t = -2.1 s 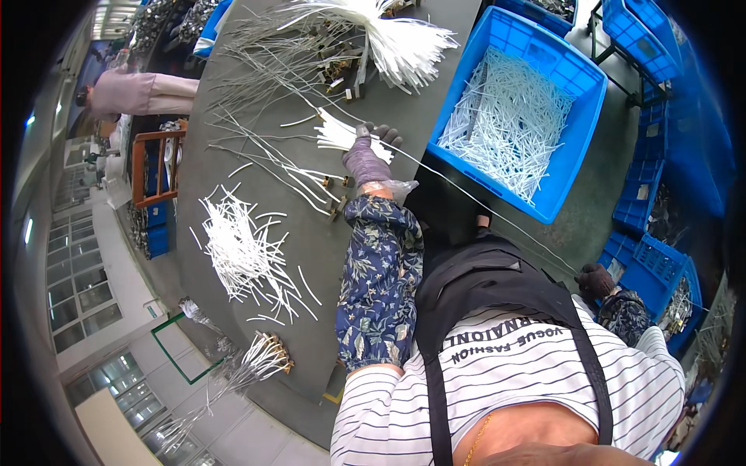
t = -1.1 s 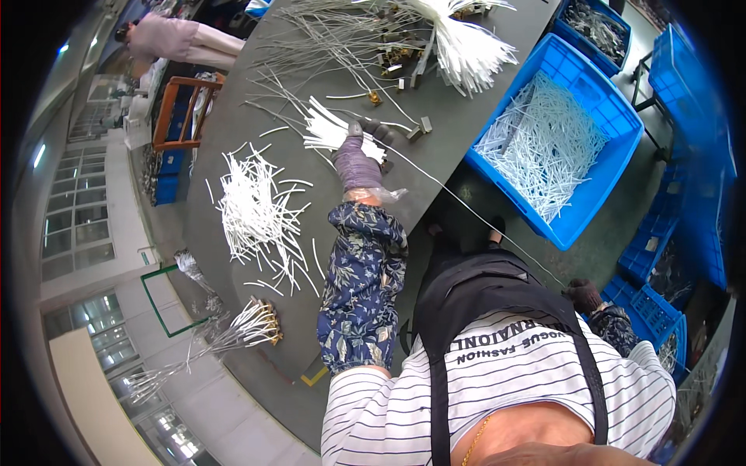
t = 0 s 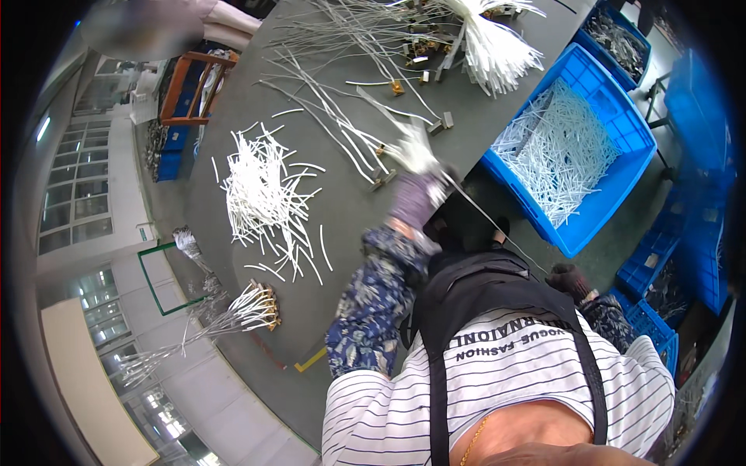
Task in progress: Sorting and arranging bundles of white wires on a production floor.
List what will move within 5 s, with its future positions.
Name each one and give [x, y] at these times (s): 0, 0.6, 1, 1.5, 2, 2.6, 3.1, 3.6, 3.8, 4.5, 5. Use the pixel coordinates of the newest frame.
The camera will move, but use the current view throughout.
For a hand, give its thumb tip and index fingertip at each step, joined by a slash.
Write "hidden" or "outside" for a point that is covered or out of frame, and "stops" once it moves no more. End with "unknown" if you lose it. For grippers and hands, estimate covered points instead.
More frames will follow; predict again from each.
handful of short white sleeves: [415, 154] [373, 138] [406, 133] [370, 104] [406, 110] [401, 152] [376, 141] [380, 107] [325, 92] [386, 144] [342, 139]
thin wire with metal terminal: [457, 188] [337, 113] hidden hidden hidden hidden hidden hidden hidden hidden hidden
thin wire with metal terminal: hidden [385, 65] [403, 73] [474, 173] [482, 167] [335, 102] hidden hidden hidden hidden hidden
thin wire with metal terminal: hidden hidden hidden hidden hidden hidden [383, 55] [463, 178] [459, 181] [375, 140] hidden
left hand: [426, 159]/[433, 154] [388, 151]/[387, 158] [414, 131]/[426, 133] [389, 97]/[398, 96] [438, 118]/[440, 119] [423, 162]/[417, 157] [396, 134]/[404, 135] [399, 101]/[411, 102] [343, 79]/[354, 79] [402, 146]/[402, 151] [354, 141]/[365, 151]
right hand: [549, 274]/[553, 279] [434, 162]/[427, 133] [465, 189]/[464, 177] [558, 306]/[564, 304] [552, 294]/[558, 291] [429, 174]/[431, 146] [443, 111]/[456, 116] [554, 299]/[557, 297] [557, 289]/[561, 296] [474, 196]/[472, 185] [408, 103]/[414, 88]

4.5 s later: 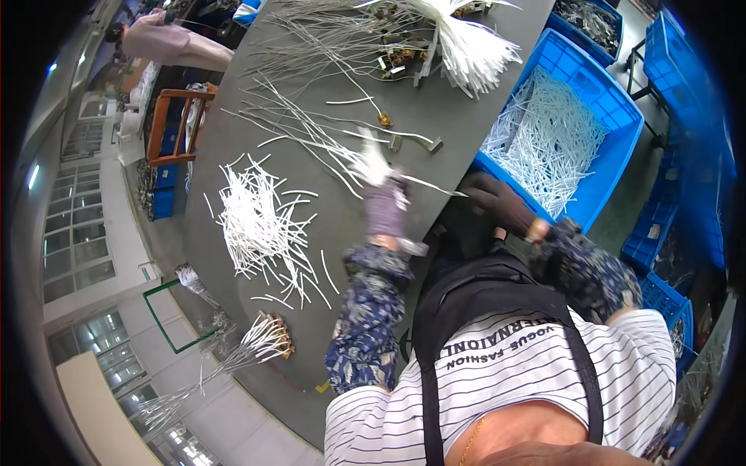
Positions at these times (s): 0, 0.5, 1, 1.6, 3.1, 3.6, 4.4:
handful of short white sleeves: [373, 164] [327, 165] [368, 127] [356, 130] [376, 162] [331, 165] [307, 132]
thin wire with metal terminal: [339, 68] [335, 61] [364, 103] [450, 174] [316, 126] hidden hidden
thin wire with metal terminal: hidden hidden hidden hidden hidden [336, 69] [439, 176]
left hand: [389, 164]/[390, 168] [340, 166]/[353, 173] [389, 128]/[387, 133] [377, 124]/[391, 122] [376, 162]/[377, 167] [351, 160]/[363, 164] [324, 119]/[336, 119]
right hand: [468, 204]/[465, 192] [388, 118]/[391, 101] [433, 222]/[413, 206] [555, 264]/[561, 265] [441, 209]/[438, 182] [407, 110]/[418, 99] [550, 284]/[552, 291]

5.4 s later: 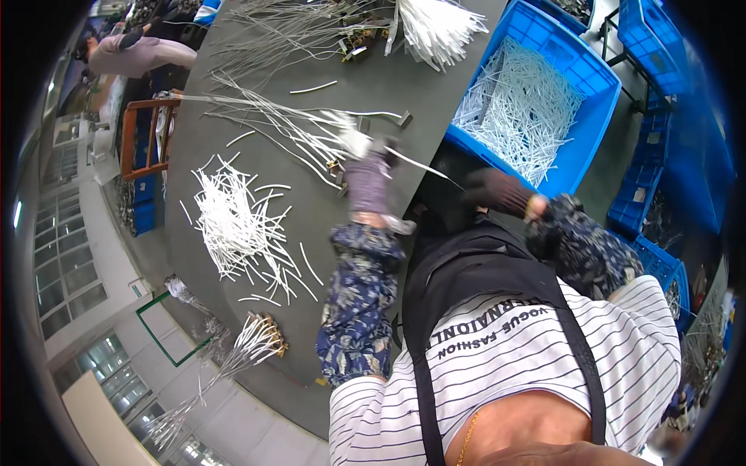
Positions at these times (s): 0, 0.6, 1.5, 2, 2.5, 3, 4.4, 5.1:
handful of short white sleeves: [351, 141] [331, 155] [345, 132] [329, 115] [352, 112] [353, 164] [296, 186] [339, 128]
thin wire with metal terminal: [326, 125] [258, 136] hidden hidden hidden hidden hidden hidden
thin wire with metal terminal: hidden hidden [360, 41] [437, 157] [430, 153] [275, 140] hidden hidden
left hand: [378, 137]/[382, 139] [351, 143]/[367, 147] [365, 119]/[381, 118] [344, 100]/[360, 98] [390, 112]/[396, 110] [365, 155]/[366, 153] [317, 179]/[324, 188] [351, 118]/[363, 116]
right hand: [474, 202]/[469, 198] [397, 156]/[396, 158] [414, 112]/[415, 114] [556, 273]/[556, 275] [541, 247]/[542, 251] [410, 175]/[404, 162] [373, 167]/[362, 142] [442, 188]/[445, 183]

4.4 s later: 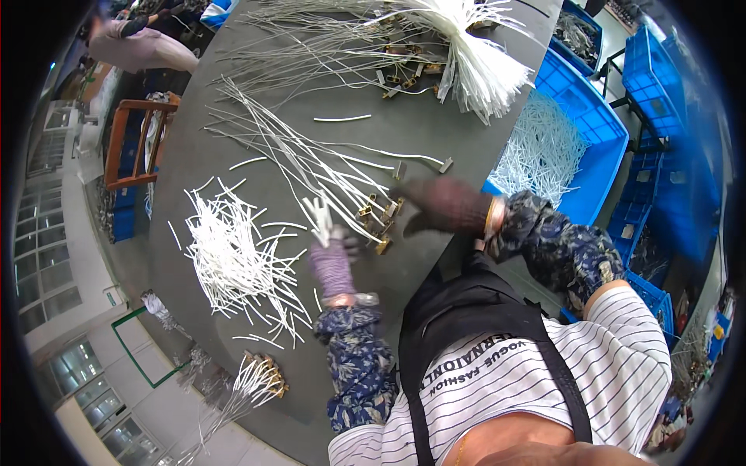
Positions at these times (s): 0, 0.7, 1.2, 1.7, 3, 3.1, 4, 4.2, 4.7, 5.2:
handful of short white sleeves: [322, 224] [386, 170] [312, 154] [428, 183] [425, 201] [376, 195] [326, 204] [335, 211] [354, 192] [342, 200]
large tied bundle of white tubing: [460, 38] [460, 38] [460, 38] [460, 38] [460, 38] [460, 38] [480, 28] [469, 30] [480, 36] [480, 36]
thin wire with metal terminal: hidden [401, 145] [479, 220] [481, 216] [440, 196] [428, 200] [349, 140] [349, 140] [344, 150] hidden
left hand: [347, 219]/[353, 228] [401, 161]/[413, 161] [335, 133]/[342, 129] [456, 175]/[466, 178] [459, 200]/[463, 201] [411, 193]/[421, 193] [351, 200]/[357, 203] [357, 196]/[370, 197] [382, 186]/[391, 203] [359, 208]/[358, 216]
right hand: [419, 217]/[407, 189] [481, 244]/[485, 239] [561, 283]/[563, 289] [549, 271]/[549, 278] [531, 269]/[536, 271] [529, 268]/[531, 268] [498, 79]/[502, 61] [492, 91]/[497, 75] [426, 191]/[414, 186] [410, 228]/[395, 203]

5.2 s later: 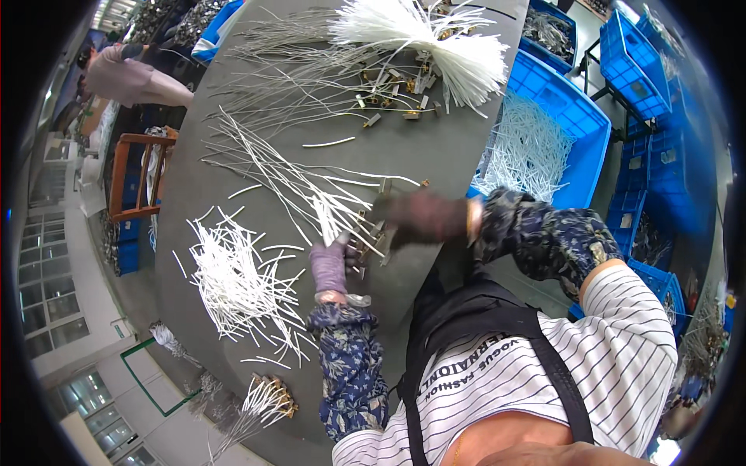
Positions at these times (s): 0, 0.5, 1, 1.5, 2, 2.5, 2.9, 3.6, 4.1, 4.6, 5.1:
handful of short white sleeves: [328, 224] [366, 203] [299, 172] [413, 182] [384, 200] [359, 199] [368, 175] [264, 185] [298, 201] [311, 211] [364, 185]
thin wire with metal terminal: hidden [351, 144] [446, 214] [435, 191] [311, 160] hidden hidden hidden hidden hidden hidden
thin wire with metal terminal: hidden [352, 94] [352, 94] [352, 94] [352, 94] [355, 119] [438, 201] [438, 220] [402, 217] [327, 179] hidden
left hand: [344, 229]/[345, 237] [382, 195]/[394, 191] [319, 156]/[327, 155] [411, 175]/[413, 173] [402, 204]/[403, 213] [376, 188]/[391, 188] [388, 166]/[396, 167] [282, 168]/[290, 161] [364, 195]/[373, 198] [337, 207]/[342, 212] [378, 173]/[394, 174]
right hand: [393, 242]/[376, 220] [453, 190]/[459, 187] [560, 285]/[560, 289] [543, 271]/[543, 276] [429, 229]/[423, 203] [439, 191]/[431, 187] [549, 287]/[548, 282] [554, 290]/[557, 290] [521, 265]/[522, 257] [412, 142]/[422, 110] [524, 286]/[524, 275]

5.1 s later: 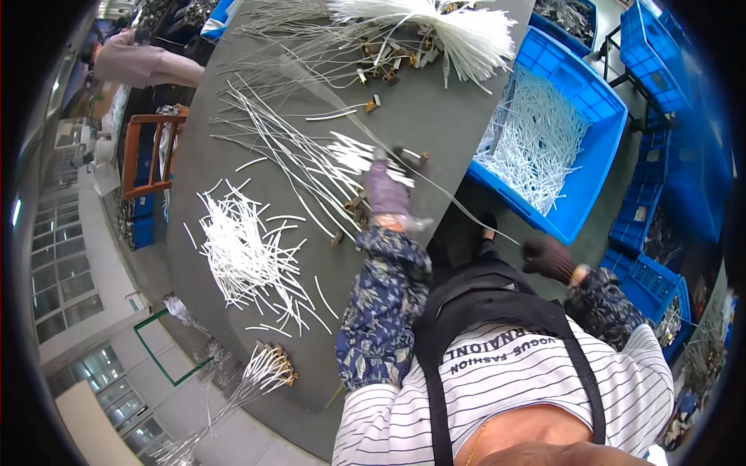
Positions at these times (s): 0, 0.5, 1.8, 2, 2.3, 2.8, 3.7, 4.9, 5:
handful of short white sleeves: [362, 160] [283, 148] [317, 178] [346, 164] [322, 165] [281, 161] [262, 205] [320, 201] [332, 197]
thin wire with metal terminal: [402, 163] [433, 211] hidden hidden hidden hidden hidden hidden hidden
thin wire with metal terminal: hidden hidden [319, 152] [353, 139] [422, 195] [440, 206] [402, 213] hidden hidden
left hand: [375, 148]/[393, 149] [310, 134]/[323, 133] [323, 164]/[340, 161] [358, 148]/[369, 147] [339, 152]/[354, 150] [283, 151]/[297, 145] [239, 190]/[252, 178] [329, 188]/[342, 188] [347, 178]/[356, 176]
right hand: [524, 269]/[526, 258] [554, 291]/[556, 280] [411, 178]/[410, 165] [452, 223]/[462, 211] [549, 261]/[552, 266] [558, 265]/[561, 269] [547, 260]/[551, 265] [395, 112]/[396, 91] [412, 119]/[417, 112]

